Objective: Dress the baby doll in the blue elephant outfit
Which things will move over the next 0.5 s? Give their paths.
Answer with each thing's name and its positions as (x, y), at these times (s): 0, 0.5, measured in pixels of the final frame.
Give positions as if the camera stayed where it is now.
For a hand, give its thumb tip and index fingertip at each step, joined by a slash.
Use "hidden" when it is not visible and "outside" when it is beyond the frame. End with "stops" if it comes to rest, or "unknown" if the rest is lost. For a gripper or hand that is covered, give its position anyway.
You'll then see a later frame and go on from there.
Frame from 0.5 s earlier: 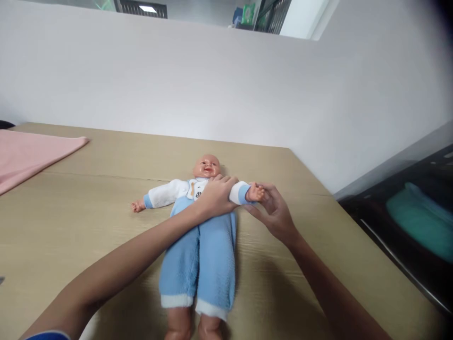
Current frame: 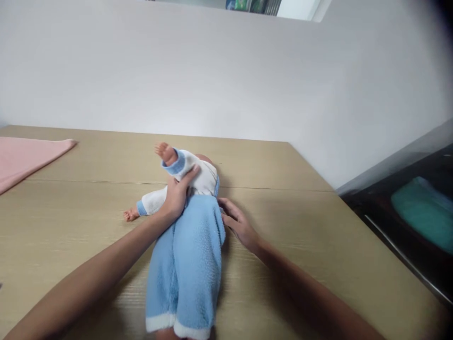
baby doll in blue elephant outfit: (194, 230) (173, 221)
left hand: (199, 165)/(197, 162) (151, 155)/(169, 158)
right hand: (217, 214)/(212, 205) (194, 203)/(189, 202)

